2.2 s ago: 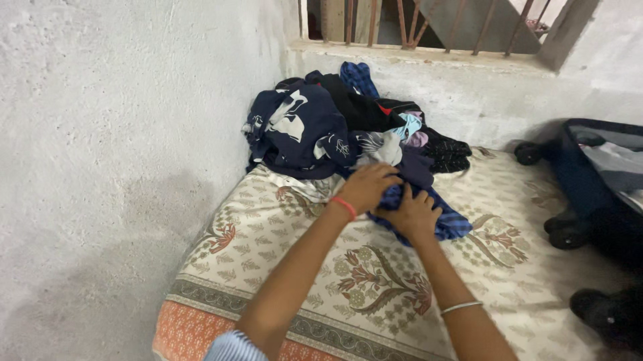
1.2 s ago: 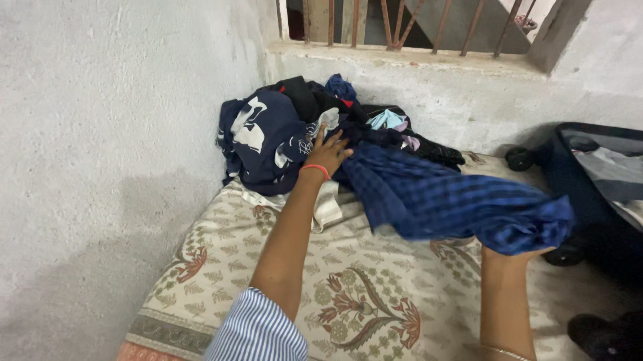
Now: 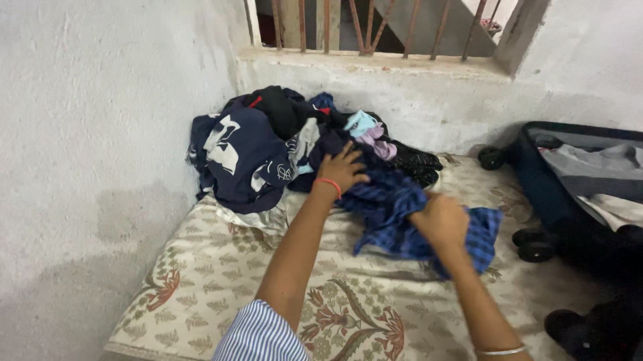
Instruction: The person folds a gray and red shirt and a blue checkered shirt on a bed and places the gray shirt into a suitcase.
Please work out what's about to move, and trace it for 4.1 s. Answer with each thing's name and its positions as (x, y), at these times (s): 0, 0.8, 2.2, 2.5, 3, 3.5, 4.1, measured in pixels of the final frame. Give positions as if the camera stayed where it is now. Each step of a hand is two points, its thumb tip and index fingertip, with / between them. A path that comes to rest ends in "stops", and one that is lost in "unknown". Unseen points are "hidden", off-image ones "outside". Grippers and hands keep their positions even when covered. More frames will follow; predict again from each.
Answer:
blue checkered shirt: (412, 219) (531, 239) (428, 240) (437, 245) (464, 263) (449, 258) (447, 245)
left hand: (366, 181)/(363, 168) (411, 197)/(421, 167) (318, 200)/(330, 195) (401, 236)/(382, 206) (466, 268)/(460, 238) (432, 278)/(426, 261) (403, 233)/(408, 198)
right hand: (410, 204)/(424, 201) (590, 215)/(573, 206) (537, 295)/(516, 275) (482, 245)/(485, 236) (542, 251)/(542, 236) (470, 236)/(476, 228) (458, 277)/(461, 258)

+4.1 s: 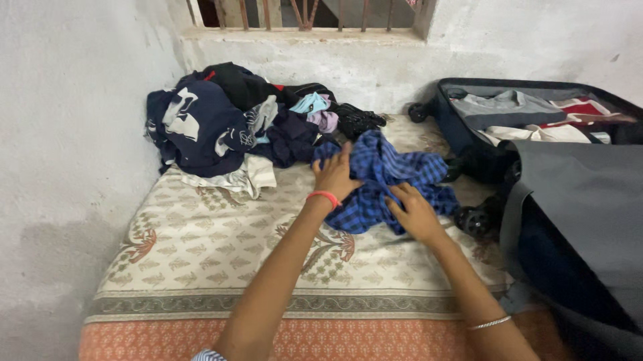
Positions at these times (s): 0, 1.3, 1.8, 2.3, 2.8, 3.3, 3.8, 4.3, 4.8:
blue checkered shirt: (382, 183) (384, 181) (384, 194) (379, 193) (379, 194) (376, 194) (378, 193) (377, 194) (388, 189)
left hand: (350, 179)/(352, 151) (342, 143)/(333, 127) (363, 178)/(369, 173) (362, 175)/(363, 172) (365, 177)/(367, 176) (366, 175)/(368, 178) (372, 177)/(369, 178) (380, 182)/(374, 179) (401, 157)/(392, 153)
right hand: (390, 202)/(392, 190) (422, 143)/(409, 138) (369, 177)/(374, 170) (374, 174)/(377, 168) (374, 178)/(377, 169) (373, 179)/(377, 169) (379, 180)/(381, 175) (385, 174)/(381, 182) (401, 165)/(412, 155)

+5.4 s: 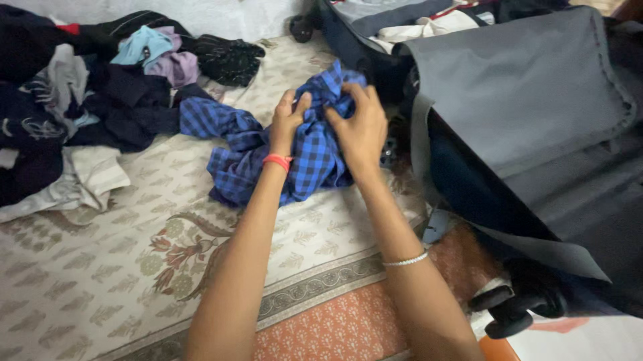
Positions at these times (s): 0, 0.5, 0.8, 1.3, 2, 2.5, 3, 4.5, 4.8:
blue checkered shirt: (296, 145) (312, 150) (310, 143) (310, 141) (315, 134) (306, 134) (303, 143) (218, 144) (216, 149)
left hand: (309, 94)/(301, 98) (333, 93)/(321, 100) (340, 76)/(326, 86) (330, 95)/(330, 98) (335, 79)/(326, 67) (315, 81)/(315, 79) (297, 159)/(265, 105) (267, 147)/(262, 138) (263, 150)/(261, 150)
right hand: (329, 112)/(345, 92) (349, 119)/(356, 88) (334, 124)/(349, 109) (371, 103)/(370, 100) (342, 107)/(353, 102) (320, 121)/(333, 121) (319, 138)/(336, 114) (288, 132)/(289, 126) (273, 143)/(279, 133)

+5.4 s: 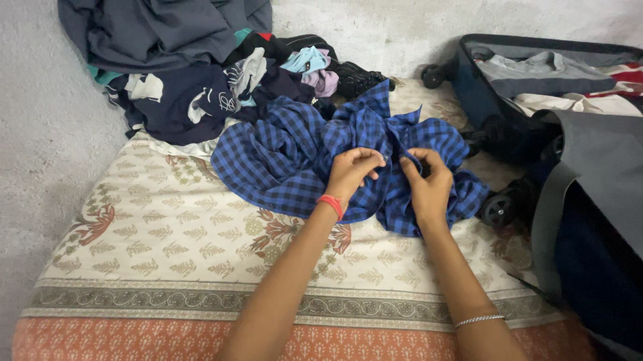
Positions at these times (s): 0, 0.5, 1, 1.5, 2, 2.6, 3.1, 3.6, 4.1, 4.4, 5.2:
blue checkered shirt: (344, 160) (342, 158) (339, 158) (344, 155) (349, 157) (355, 146) (362, 149) (352, 152) (349, 146) stops
left hand: (377, 160)/(380, 160) (380, 160)/(375, 152) (383, 164)/(407, 141) (386, 161)/(387, 153) (386, 151)/(362, 150) (374, 100)/(368, 112) (382, 105)/(377, 99) (373, 158)/(373, 152) (400, 155)/(398, 151) (399, 151)/(398, 147) (394, 151)/(388, 123)
right hand: (403, 158)/(408, 154) (393, 163)/(396, 155) (392, 168)/(399, 158) (391, 165)/(397, 157) (394, 175)/(392, 165) (403, 160)/(407, 154) (400, 159)/(409, 149) (419, 164)/(414, 149) (414, 150)/(418, 141) (408, 154)/(414, 147) (398, 158)/(411, 151)

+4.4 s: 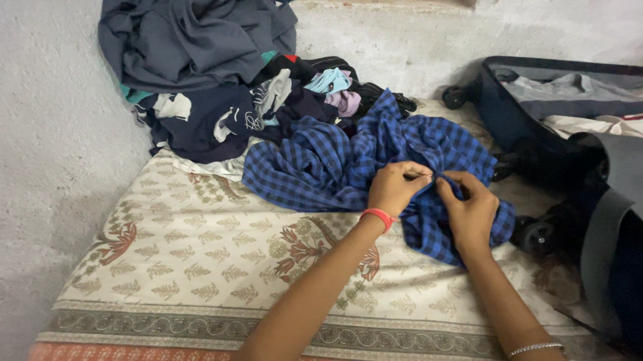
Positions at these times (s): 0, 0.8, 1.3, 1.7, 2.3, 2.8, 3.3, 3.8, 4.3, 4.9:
blue checkered shirt: (380, 170) (379, 171) (375, 173) (374, 169) (382, 170) (380, 174) (376, 170) (385, 164) (381, 164) (396, 172)
left hand: (430, 177)/(429, 173) (425, 177)/(418, 150) (424, 178)/(434, 165) (425, 178)/(425, 166) (404, 150)/(399, 150) (402, 129)/(385, 132) (382, 120)/(369, 127) (379, 125)/(380, 121) (390, 176)/(391, 164) (407, 149)/(405, 143)
right hand: (440, 181)/(447, 174) (431, 185)/(444, 178) (433, 187)/(442, 179) (432, 187)/(438, 180) (429, 194)/(422, 181) (437, 182)/(445, 179) (416, 190)/(415, 178) (424, 187)/(421, 178) (425, 192)/(423, 172) (453, 170)/(458, 168)

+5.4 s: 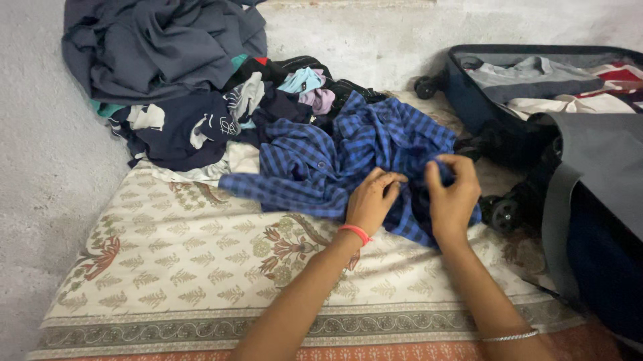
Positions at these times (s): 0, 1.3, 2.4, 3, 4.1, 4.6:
left hand: (398, 185)/(404, 181) (392, 180)/(398, 150) (391, 169)/(369, 172) (365, 108)/(354, 108) (371, 160)/(377, 151) (373, 164)/(368, 163)
right hand: (432, 163)/(440, 160) (399, 182)/(404, 174) (397, 186)/(398, 179) (410, 173)/(414, 172) (415, 178)/(408, 154) (401, 165)/(399, 155)

